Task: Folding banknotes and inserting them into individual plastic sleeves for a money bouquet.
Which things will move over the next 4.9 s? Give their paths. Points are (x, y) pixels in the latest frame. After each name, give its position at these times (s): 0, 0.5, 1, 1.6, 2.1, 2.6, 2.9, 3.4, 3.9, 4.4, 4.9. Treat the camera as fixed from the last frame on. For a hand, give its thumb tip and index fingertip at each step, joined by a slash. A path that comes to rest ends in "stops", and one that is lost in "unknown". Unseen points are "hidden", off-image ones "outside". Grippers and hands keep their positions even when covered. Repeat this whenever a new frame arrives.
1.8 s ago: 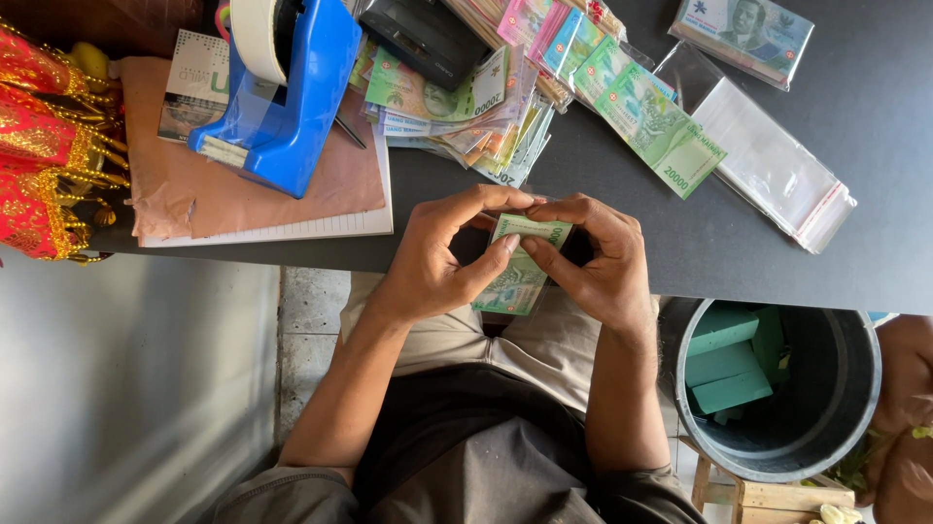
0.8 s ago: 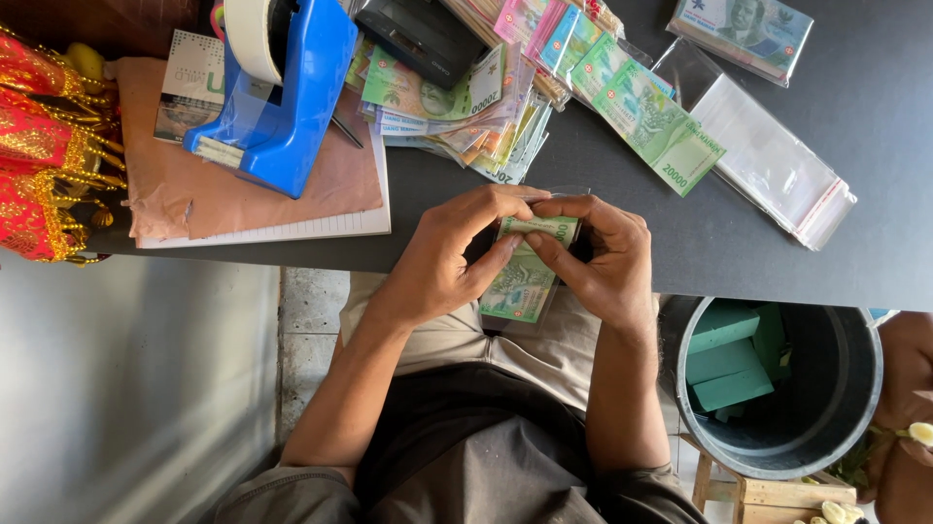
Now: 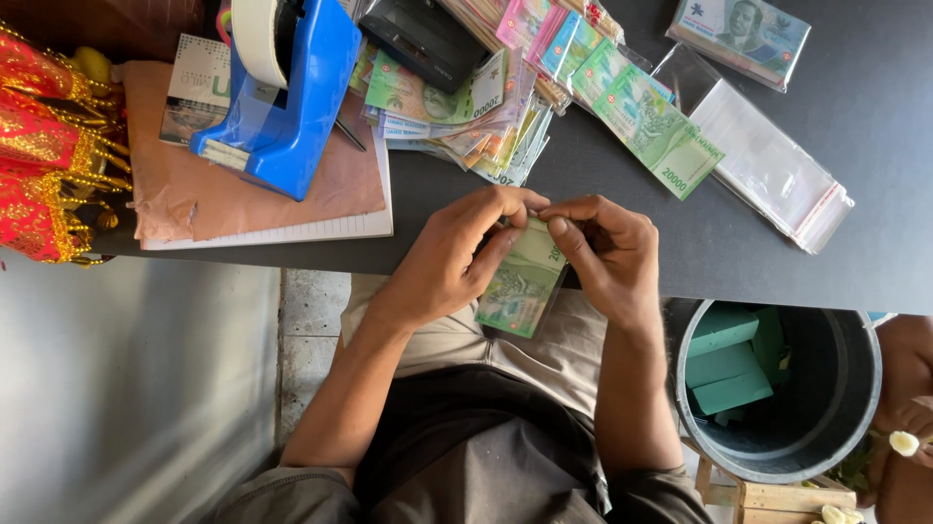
green 20000 banknote in a clear plastic sleeve: (525, 278) (537, 283) (628, 177) (522, 215) (523, 218) (527, 214) (523, 214) (519, 205) (522, 309) (510, 278) (502, 273)
thin translucent adhesive backing strip: hidden hidden hidden hidden hidden hidden hidden hidden (598, 243) (553, 221) (529, 212)
left hand: (520, 228)/(525, 232) (538, 259)/(539, 262) (502, 285)/(470, 147) (514, 222)/(497, 187) (534, 233)/(519, 193) (535, 229)/(524, 202) (536, 230)/(528, 203) (509, 230)/(489, 205) (553, 266)/(549, 198) (526, 220)/(521, 179) (527, 236)/(527, 185)
right hand: (552, 222)/(543, 219) (550, 263)/(537, 165) (686, 198)/(721, 143) (554, 241)/(573, 221) (551, 234)/(578, 216) (568, 228)/(581, 216) (568, 222)/(577, 221) (585, 213)/(596, 209) (558, 279)/(570, 250) (549, 259)/(562, 265) (558, 211)/(573, 218)

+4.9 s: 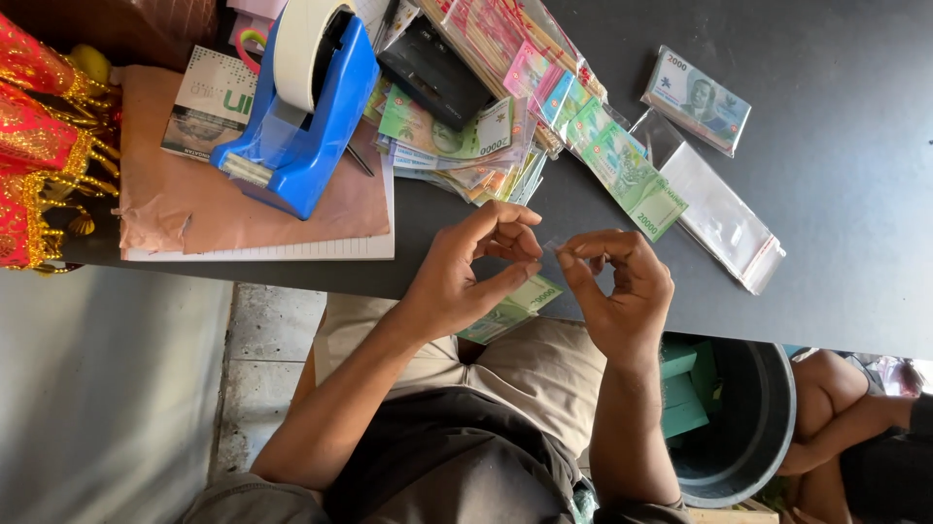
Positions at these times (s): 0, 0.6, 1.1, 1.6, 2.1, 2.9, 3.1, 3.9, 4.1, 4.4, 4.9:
green 20000 banknote in a clear plastic sleeve: (513, 301) (509, 300) (511, 300) (517, 297) (514, 288) (521, 288) (524, 286) (518, 301) (537, 300) (536, 299) (540, 312)
thin translucent adhesive backing strip: (551, 247) (547, 251) (550, 241) (559, 255) (690, 374) (712, 330) (720, 314) (725, 337) stops
left hand: (537, 269)/(541, 222) (533, 262)/(538, 214) (538, 262)/(546, 215) (539, 260)/(548, 217) (520, 238)/(514, 204) (522, 240)/(517, 209) (523, 239)/(519, 209) (533, 246)/(521, 201) (544, 265)/(550, 244) (530, 259)/(542, 249) (522, 269)/(552, 259)
right hand: (565, 248)/(578, 254) (555, 250)/(560, 249) (558, 244)/(555, 254) (578, 246)/(571, 249) (717, 373)/(712, 372) (735, 320)/(731, 314) (744, 302)/(748, 291) (555, 278)/(561, 267) (567, 265)/(576, 257) (560, 265)/(564, 255) (573, 269)/(571, 271)

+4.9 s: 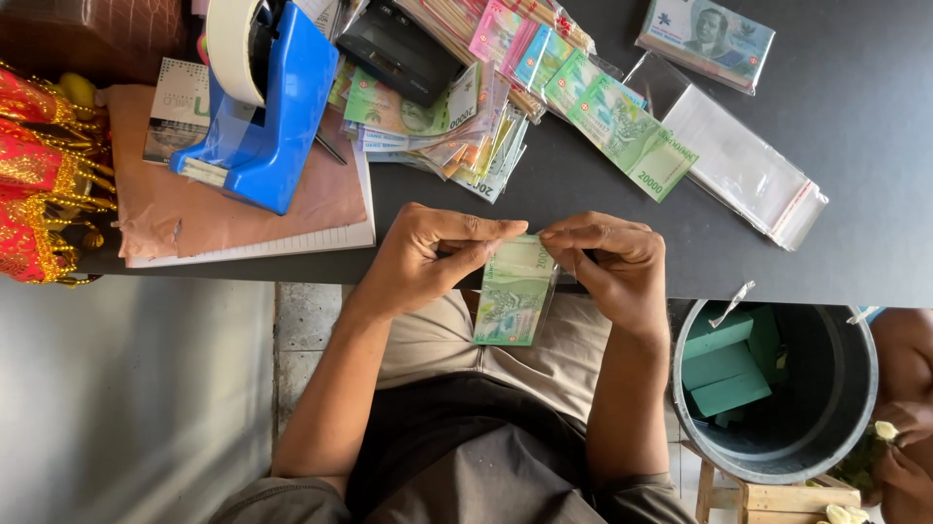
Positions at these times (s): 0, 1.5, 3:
green 20000 banknote in a clear plastic sleeve: (516, 290) (517, 309) (505, 289)
left hand: (491, 246)/(519, 232) (486, 261)/(514, 254) (514, 252)/(514, 244)

